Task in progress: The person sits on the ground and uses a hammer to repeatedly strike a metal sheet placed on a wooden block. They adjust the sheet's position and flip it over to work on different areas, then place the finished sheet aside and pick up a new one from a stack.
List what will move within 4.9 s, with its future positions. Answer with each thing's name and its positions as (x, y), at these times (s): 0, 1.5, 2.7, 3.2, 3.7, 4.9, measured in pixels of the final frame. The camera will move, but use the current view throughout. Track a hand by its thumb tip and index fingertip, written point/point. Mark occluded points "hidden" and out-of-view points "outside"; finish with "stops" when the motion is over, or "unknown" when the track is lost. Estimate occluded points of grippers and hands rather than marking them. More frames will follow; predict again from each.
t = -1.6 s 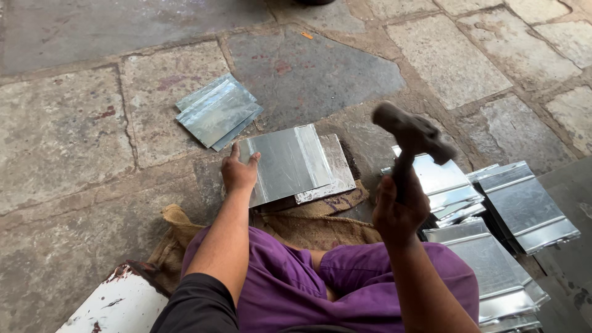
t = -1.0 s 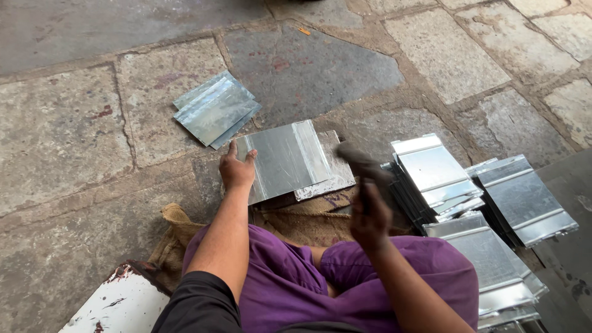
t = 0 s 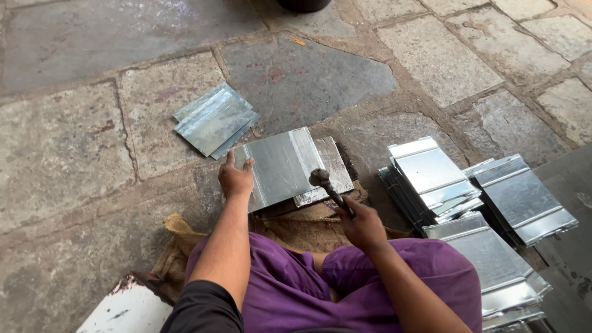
ball-peen hammer: (333, 194) (352, 173) (355, 198) (349, 196) (345, 188) (338, 191)
flattened metal sheet: (280, 168) (281, 172) (221, 111) (220, 106) (220, 106) (202, 117)
left hand: (252, 159)/(230, 149) (251, 164)/(229, 154) (212, 148)/(218, 147) (156, 248)/(164, 238) (141, 281)/(152, 251) (216, 134)/(222, 140)
right hand: (339, 211)/(340, 198) (351, 193)/(351, 180) (348, 207)/(359, 194) (344, 207)/(362, 181) (346, 204)/(358, 180) (336, 215)/(353, 182)

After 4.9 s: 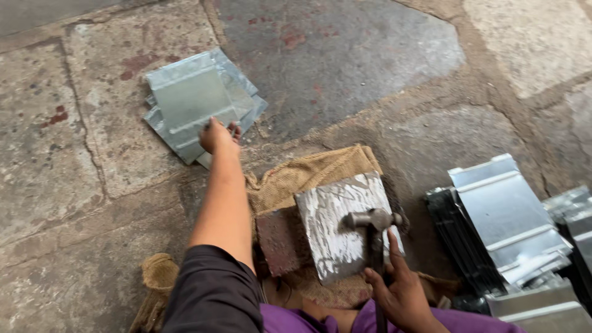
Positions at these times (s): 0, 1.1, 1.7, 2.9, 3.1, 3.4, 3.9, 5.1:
ball-peen hammer: (376, 252) (377, 243) (375, 241) (389, 251) (389, 251) (389, 251) (389, 251) outside
flattened metal sheet: (192, 100) (190, 93) (339, 73) (357, 81) stops
ridged metal sheet with small hole: (507, 216) (507, 216) (507, 216) (492, 192) (503, 194) (514, 259) (405, 276) (294, 189)
left hand: (213, 118)/(221, 126) (213, 104)/(222, 111) (295, 96)/(267, 94) (314, 208)/(315, 202) (314, 202)/(316, 199) (333, 210)/(327, 197) (318, 227)/(325, 224) (272, 185)/(243, 176)
right hand: (367, 272)/(394, 226) (370, 265)/(399, 223) (360, 259)/(400, 212) (463, 213)/(477, 188) (500, 215)/(515, 193) (574, 254)/outside (523, 270)/(574, 214) (549, 330)/outside

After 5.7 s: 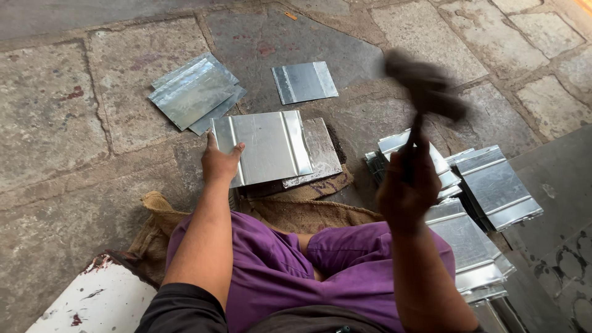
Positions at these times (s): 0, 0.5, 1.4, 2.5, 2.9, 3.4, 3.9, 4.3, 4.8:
ball-peen hammer: (417, 122) (358, 135) (409, 173) (455, 152) (354, 130) (344, 135) (339, 143) (335, 152) (333, 161)
right hand: (390, 161)/(399, 149) (357, 167)/(360, 163) (373, 178)/(376, 170) (397, 166)/(407, 151) (354, 162)/(360, 145) (345, 157)/(344, 151) (338, 160)/(340, 154) (338, 168)/(339, 163) (339, 173)/(341, 165)

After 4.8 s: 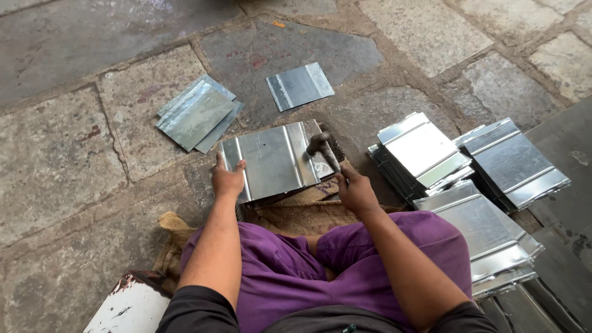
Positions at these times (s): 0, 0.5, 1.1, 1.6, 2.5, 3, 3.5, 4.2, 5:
ball-peen hammer: (330, 158) (332, 165) (339, 168) (360, 166) (365, 146) (329, 156) (339, 152) (374, 143) (344, 145)
ridged metal sheet with small hole: (272, 161) (272, 159) (268, 161) (292, 153) (268, 155) (266, 157) (266, 155) (268, 158) (267, 161)
left hand: (245, 161)/(216, 152) (243, 159)/(223, 154) (241, 158)/(231, 161) (247, 155)/(251, 158) (247, 156)/(219, 158) stops
right hand: (340, 170)/(342, 161) (343, 178)/(343, 170) (346, 182)/(348, 179) (363, 173)/(356, 183) (362, 169)/(366, 157) (337, 177)/(340, 160) (340, 174)/(342, 167) (360, 167)/(363, 155) (346, 166)/(349, 156)

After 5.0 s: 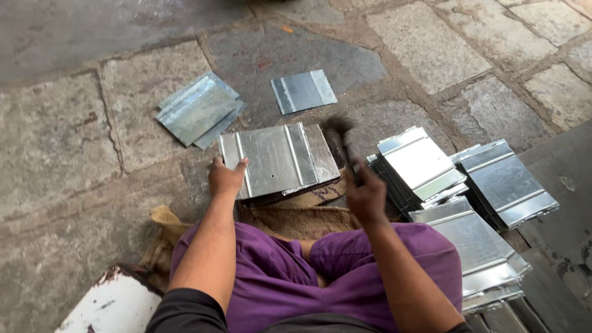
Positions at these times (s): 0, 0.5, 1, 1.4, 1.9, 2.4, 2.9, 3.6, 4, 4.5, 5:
ball-peen hammer: (348, 150) (334, 159) (342, 152) (340, 158) (350, 153) (349, 153) (352, 153) (348, 135) (325, 152) (328, 146) (329, 143)
right hand: (348, 171)/(351, 161) (339, 176)/(343, 163) (344, 170)/(346, 162) (345, 173)/(349, 161) (345, 171)/(348, 160) (347, 167)/(347, 160) (348, 164)/(350, 160) (347, 160)/(346, 156) (332, 166)/(335, 158) (332, 162)/(335, 152) (335, 161)/(336, 154)

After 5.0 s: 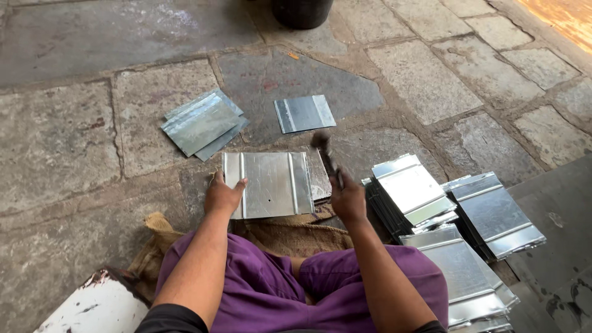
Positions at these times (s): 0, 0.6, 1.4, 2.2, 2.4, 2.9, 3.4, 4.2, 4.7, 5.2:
ball-peen hammer: (328, 161) (347, 141) (328, 160) (366, 149) (324, 184) (327, 186) (337, 188) (483, 225) (381, 165) (342, 172)
ridged metal sheet with small hole: (267, 185) (269, 184) (269, 184) (262, 172) (262, 171) (263, 168) stops
left hand: (247, 180)/(218, 170) (248, 181)/(219, 170) (248, 179)/(218, 169) (238, 169)/(216, 168) (237, 168)/(217, 168) (236, 166)/(219, 162) (234, 164)/(218, 162) (245, 167)/(218, 166) stops
right hand: (333, 178)/(335, 172) (344, 168)/(345, 162) (331, 173)/(331, 168) (357, 176)/(360, 163) (336, 195)/(338, 188) (334, 203)/(339, 193) (337, 211)/(342, 200) (462, 235)/(455, 206) (374, 188)/(360, 189) (345, 189)/(338, 202)

